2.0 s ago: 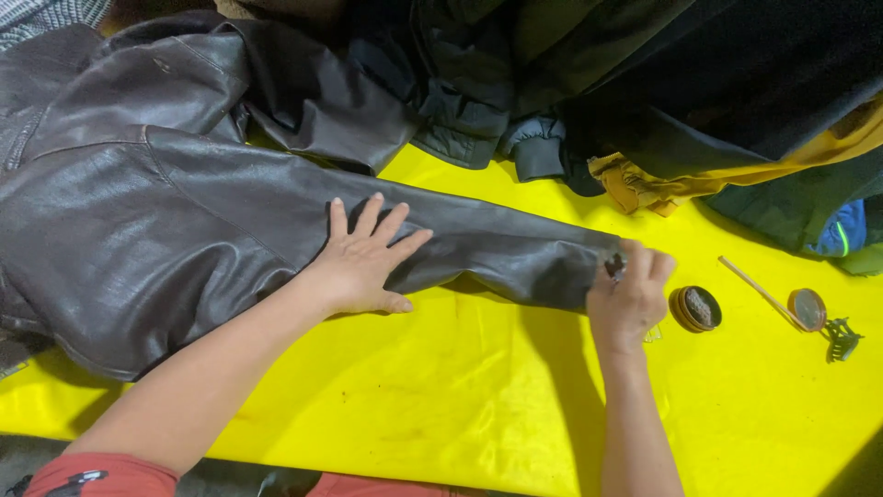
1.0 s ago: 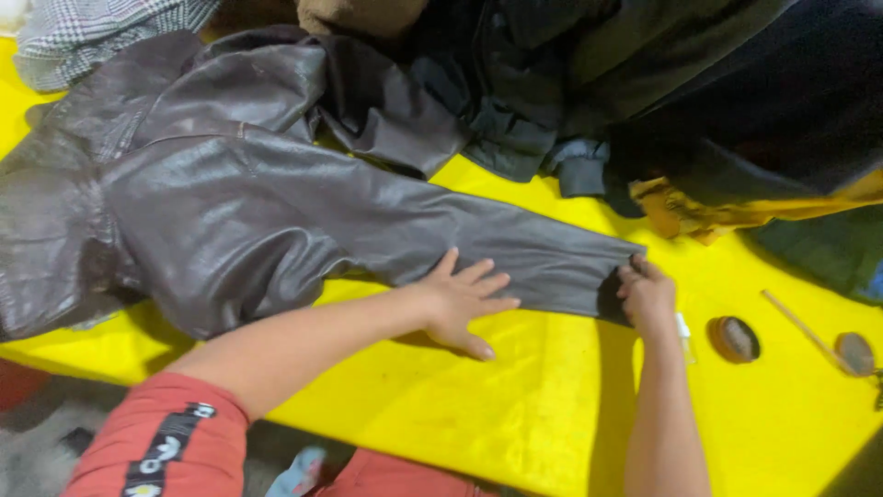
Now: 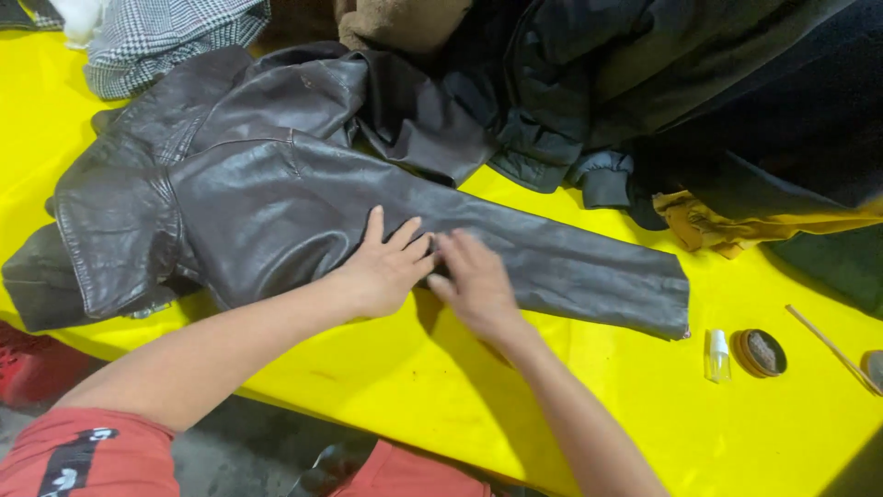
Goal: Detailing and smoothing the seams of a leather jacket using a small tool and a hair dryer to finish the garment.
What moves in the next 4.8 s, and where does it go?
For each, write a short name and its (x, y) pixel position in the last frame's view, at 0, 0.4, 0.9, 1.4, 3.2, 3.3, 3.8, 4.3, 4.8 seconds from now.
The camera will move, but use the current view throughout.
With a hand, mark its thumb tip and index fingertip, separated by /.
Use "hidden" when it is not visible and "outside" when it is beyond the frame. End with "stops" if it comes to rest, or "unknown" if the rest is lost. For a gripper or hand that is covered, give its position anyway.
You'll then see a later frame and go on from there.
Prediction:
dark brown leather jacket: (297, 193) (297, 193) (297, 193) (297, 193) (430, 81) (339, 119) (404, 283) (392, 279) (398, 257)
left hand: (406, 275)/(436, 257) (391, 268)/(434, 255) (398, 271)/(438, 256) (259, 207)/(218, 141) outside outside (331, 231)/(325, 149) (390, 268)/(373, 212) (309, 129)/(310, 105)
right hand: (429, 282)/(437, 236) (573, 257)/(593, 236) (508, 298)/(519, 255) (558, 294)/(553, 259) (738, 203)/(736, 195) (707, 287)/(679, 274) (558, 262)/(590, 246) (478, 207)/(510, 172) (556, 147)/(558, 146)

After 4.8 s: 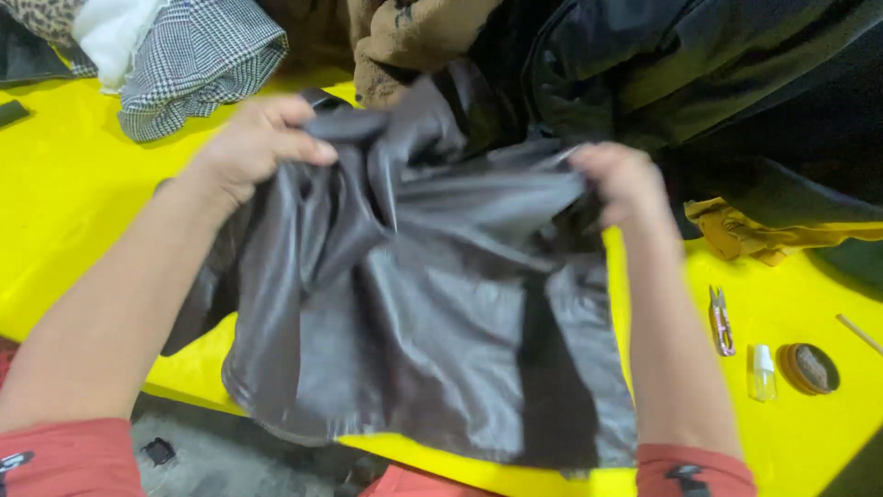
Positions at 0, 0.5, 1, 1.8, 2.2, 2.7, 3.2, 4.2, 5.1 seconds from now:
dark brown leather jacket: (421, 276) (450, 261) (440, 262) (435, 260) (435, 248) stops
left hand: (329, 161)/(329, 137) (338, 190)/(330, 167) (398, 255)/(398, 193) (340, 200)/(336, 179) (406, 311)/(394, 224) (404, 317)/(400, 233) (405, 312)/(399, 230) (380, 255)/(389, 196) (417, 302)/(423, 231)
right hand: (576, 157)/(578, 155) (629, 203)/(658, 192) (546, 242)/(565, 198) (592, 325)/(619, 276) (472, 268)/(488, 217) (484, 267)/(507, 218) (484, 266)/(506, 217) (534, 239)/(546, 214) (537, 348)/(544, 301)

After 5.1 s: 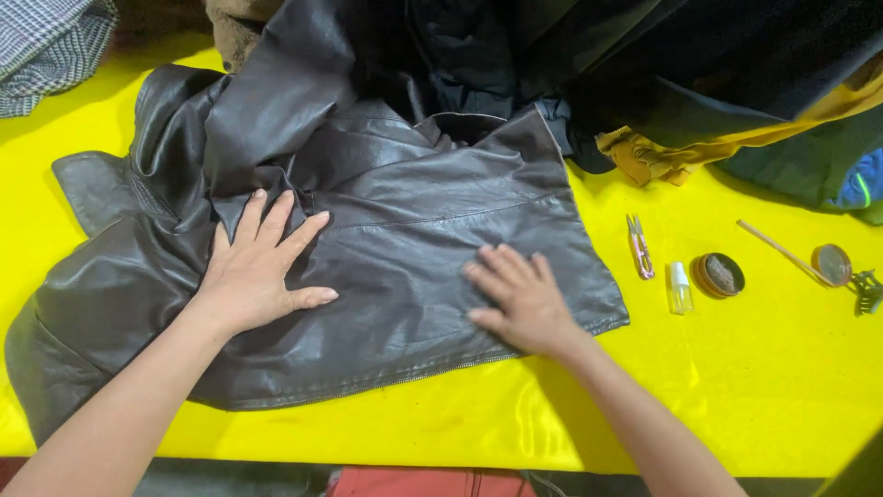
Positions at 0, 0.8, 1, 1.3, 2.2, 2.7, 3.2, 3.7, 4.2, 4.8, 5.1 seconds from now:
dark brown leather jacket: (338, 235) (338, 235) (338, 235) (338, 235) (338, 235) (338, 235) (338, 235) (344, 221) (352, 210) (350, 221) (350, 221)
small clear spray bottle: (679, 289) (676, 272) (650, 231) (501, 255) (489, 231) (467, 177) (366, 203) (421, 202) (406, 191) (503, 232) (585, 244)
left hand: (332, 296)/(325, 217) (335, 296)/(321, 211) (337, 306)/(323, 212) (339, 310)/(327, 213) (235, 188)/(235, 185) (242, 222)/(252, 201) (230, 211)/(240, 200) (297, 248)/(300, 204) (313, 232)/(314, 199) (313, 233)/(313, 197) (370, 325)/(375, 260)
right hand: (469, 316)/(470, 267) (668, 278)/(678, 267) (647, 233)/(669, 191) (503, 255)/(502, 213) (486, 226)/(478, 206) (455, 185)/(466, 139) (372, 210)/(364, 179) (392, 225)/(417, 185) (390, 207)/(388, 164) (493, 243)/(488, 212) (574, 242)/(580, 223)

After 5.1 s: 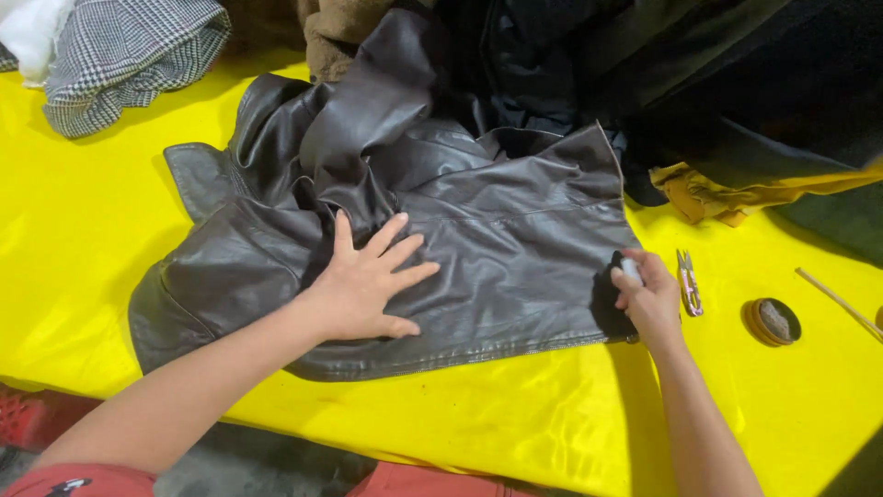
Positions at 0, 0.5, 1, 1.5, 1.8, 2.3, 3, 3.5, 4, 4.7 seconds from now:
dark brown leather jacket: (400, 224) (400, 224) (400, 224) (400, 224) (412, 236) (417, 235) (414, 230) (416, 231) (425, 237) (424, 236)
small clear spray bottle: (631, 273) (707, 312) (721, 334) stops
left hand: (415, 325)/(425, 265) (403, 350)/(424, 270) (396, 320)/(389, 321) (386, 342)/(384, 266) (337, 335)/(310, 260) (349, 313)/(323, 252) (345, 297)/(326, 247) (347, 281)/(329, 242) (350, 261)/(332, 234) (352, 264)/(334, 232)
right hand: (619, 270)/(626, 253) (699, 302)/(709, 287) (660, 277)/(674, 271) (494, 267)/(502, 232) (502, 255)/(523, 224) (473, 304)/(477, 266) (481, 284)/(480, 251) (440, 324)/(434, 280) (342, 452)/(324, 415) (349, 446)/(329, 415)

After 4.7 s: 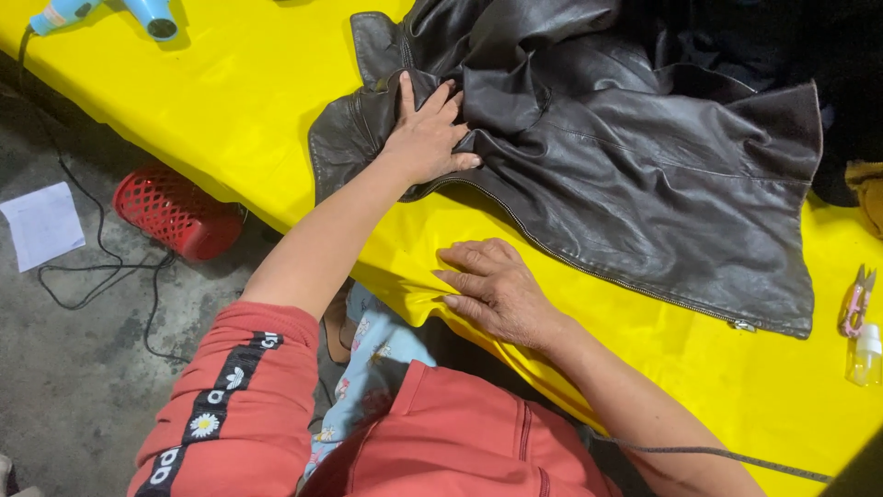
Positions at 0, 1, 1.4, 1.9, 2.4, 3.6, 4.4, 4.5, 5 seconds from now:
dark brown leather jacket: (559, 149) (559, 149) (563, 144) (553, 137) (549, 127) (551, 119) (560, 122) (556, 118) (553, 114)
left hand: (481, 160)/(471, 129) (481, 158)/(471, 130) (485, 157)/(470, 131) (481, 136)/(474, 113) (391, 227)/(410, 189) (396, 148)/(403, 128) (205, 51)/(206, 52) (218, 66)/(222, 61) (231, 68)/(230, 70)
right hand: (448, 303)/(435, 275) (449, 305)/(436, 276) (463, 284)/(451, 261) (481, 279)/(468, 254) (518, 216)/(509, 187) (522, 182)/(514, 162) (535, 155)/(526, 145) stops

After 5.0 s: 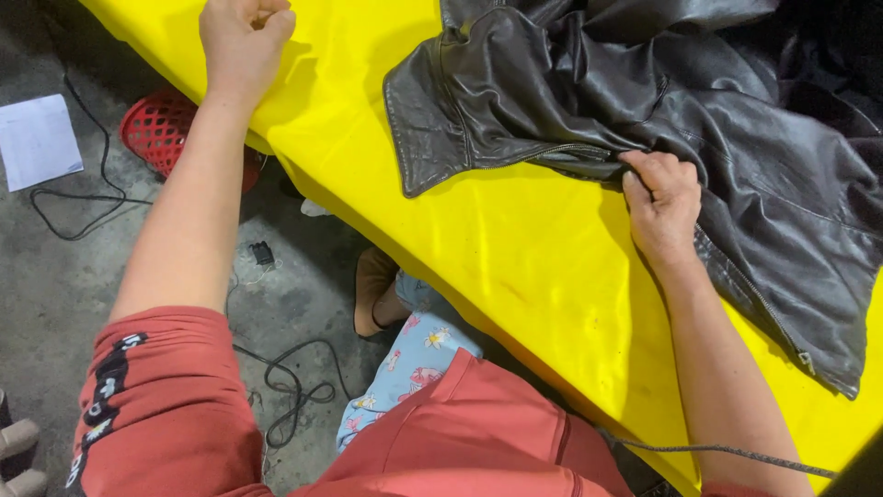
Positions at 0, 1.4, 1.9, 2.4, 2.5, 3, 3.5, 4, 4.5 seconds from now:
dark brown leather jacket: (655, 124) (648, 141) stops
light blue hair dryer: outside outside outside outside outside (616, 75) (672, 82) (866, 113) (720, 128)
left hand: (289, 8)/(287, 11) outside unknown
right hand: (629, 174)/(621, 158) (565, 290)/(571, 254) (558, 289)/(564, 242) (563, 292)/(570, 247) (560, 292)/(567, 246) (568, 291)/(577, 243) (566, 292)/(577, 245) (710, 234)/(733, 209) (832, 250)/(849, 227)

